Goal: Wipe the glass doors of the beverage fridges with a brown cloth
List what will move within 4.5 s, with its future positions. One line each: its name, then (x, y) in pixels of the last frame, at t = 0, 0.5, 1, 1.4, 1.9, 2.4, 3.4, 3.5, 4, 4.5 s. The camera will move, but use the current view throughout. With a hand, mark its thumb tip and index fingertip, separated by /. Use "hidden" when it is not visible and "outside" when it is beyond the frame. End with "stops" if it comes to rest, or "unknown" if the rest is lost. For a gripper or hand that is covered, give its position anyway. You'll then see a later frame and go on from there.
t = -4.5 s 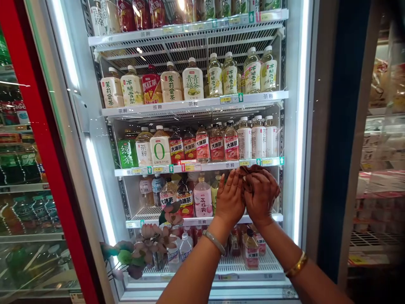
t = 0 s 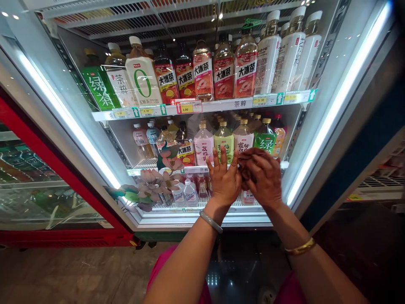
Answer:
brown cloth: (251, 164) (252, 163) (249, 163) (244, 162) (249, 161) (256, 161) (216, 149) (216, 150) (194, 149) (195, 151)
left hand: (233, 171)/(236, 150) (232, 171)/(236, 151) (233, 170)/(230, 150) (232, 171)/(230, 151) (231, 172)/(231, 152) (232, 174)/(232, 152) (226, 156)/(212, 140) (222, 156)/(216, 144) (197, 157)/(194, 144) (198, 157)/(192, 144)
right hand: (249, 174)/(250, 162) (248, 174)/(247, 163) (248, 174)/(247, 160) (242, 174)/(239, 161) (243, 172)/(244, 159) (252, 168)/(258, 153) (237, 158)/(225, 151) (240, 153)/(227, 152) (235, 156)/(231, 147) (231, 164)/(226, 148)

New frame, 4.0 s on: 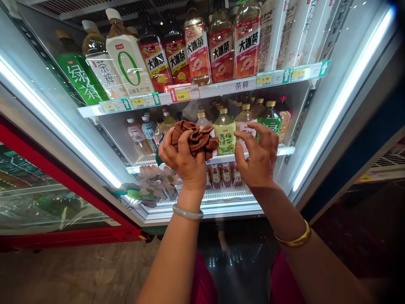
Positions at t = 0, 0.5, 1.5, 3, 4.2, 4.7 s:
brown cloth: (195, 139) (196, 142) (213, 150) (195, 151) (227, 160) (234, 158)
left hand: (199, 148)/(194, 134) (199, 148)/(192, 134) (224, 161)/(224, 149) (202, 159)/(198, 148) (233, 170)/(235, 159) (239, 169)/(242, 156)
right hand: (240, 143)/(236, 135) (235, 154)/(230, 135) (235, 152)/(237, 134) (234, 153)/(236, 134) (252, 150)/(249, 134) (257, 147)/(256, 130)

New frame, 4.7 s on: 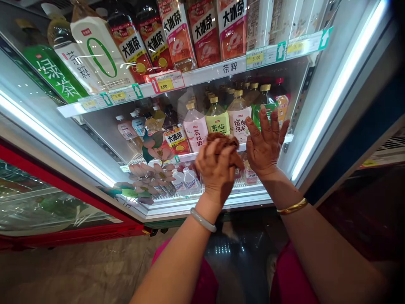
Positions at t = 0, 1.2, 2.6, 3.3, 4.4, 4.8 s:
brown cloth: (224, 150) (221, 149) (218, 146) (198, 145) (199, 144) (222, 155)
left hand: (230, 161)/(232, 148) (228, 164)/(231, 152) (219, 160)/(222, 144) (200, 156)/(199, 139) (201, 155)/(201, 139) (226, 165)/(230, 153)
right hand: (249, 137)/(246, 118) (234, 154)/(228, 137) (238, 149)/(240, 130) stops

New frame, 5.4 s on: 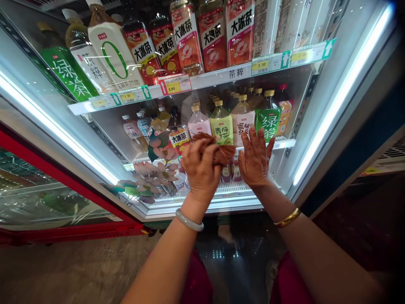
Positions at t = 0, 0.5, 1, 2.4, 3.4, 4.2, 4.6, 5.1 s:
brown cloth: (215, 149) (226, 158) (223, 159) (195, 148) (215, 160) (211, 153) (228, 163) (220, 159)
left hand: (214, 160)/(216, 147) (227, 168)/(231, 156) (227, 168)/(230, 158) (196, 155)/(200, 146) (224, 165)/(222, 154) (220, 159)/(220, 150) (237, 170)/(239, 162) (231, 168)/(231, 159)
right hand: (242, 152)/(244, 132) (242, 152)/(244, 133) (242, 152)/(245, 133) (241, 153)/(246, 133) (241, 153)/(244, 133) (242, 153)/(245, 133) (242, 153)/(245, 133) (235, 158)/(232, 141)

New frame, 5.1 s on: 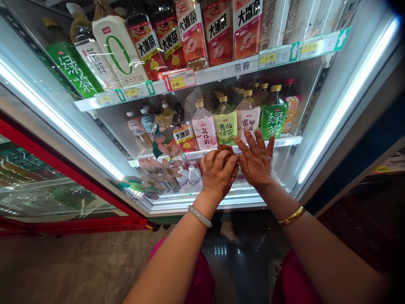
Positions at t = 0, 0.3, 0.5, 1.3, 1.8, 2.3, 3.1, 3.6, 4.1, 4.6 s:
brown cloth: (224, 155) (207, 148) (217, 157) (202, 148) (202, 147) (199, 147) (197, 149) (195, 147) (205, 149) (201, 148)
left hand: (235, 164)/(236, 156) (215, 151)/(214, 141) (226, 159)/(225, 151) (210, 148)/(207, 139) (208, 147)/(206, 139) (206, 146)/(201, 138) (200, 146)/(194, 138) (199, 144)/(194, 136) (211, 149)/(208, 140) (208, 148)/(205, 139)
right hand: (239, 154)/(236, 137) (239, 155)/(240, 135) (238, 154)/(239, 135) (240, 153)/(244, 133) stops

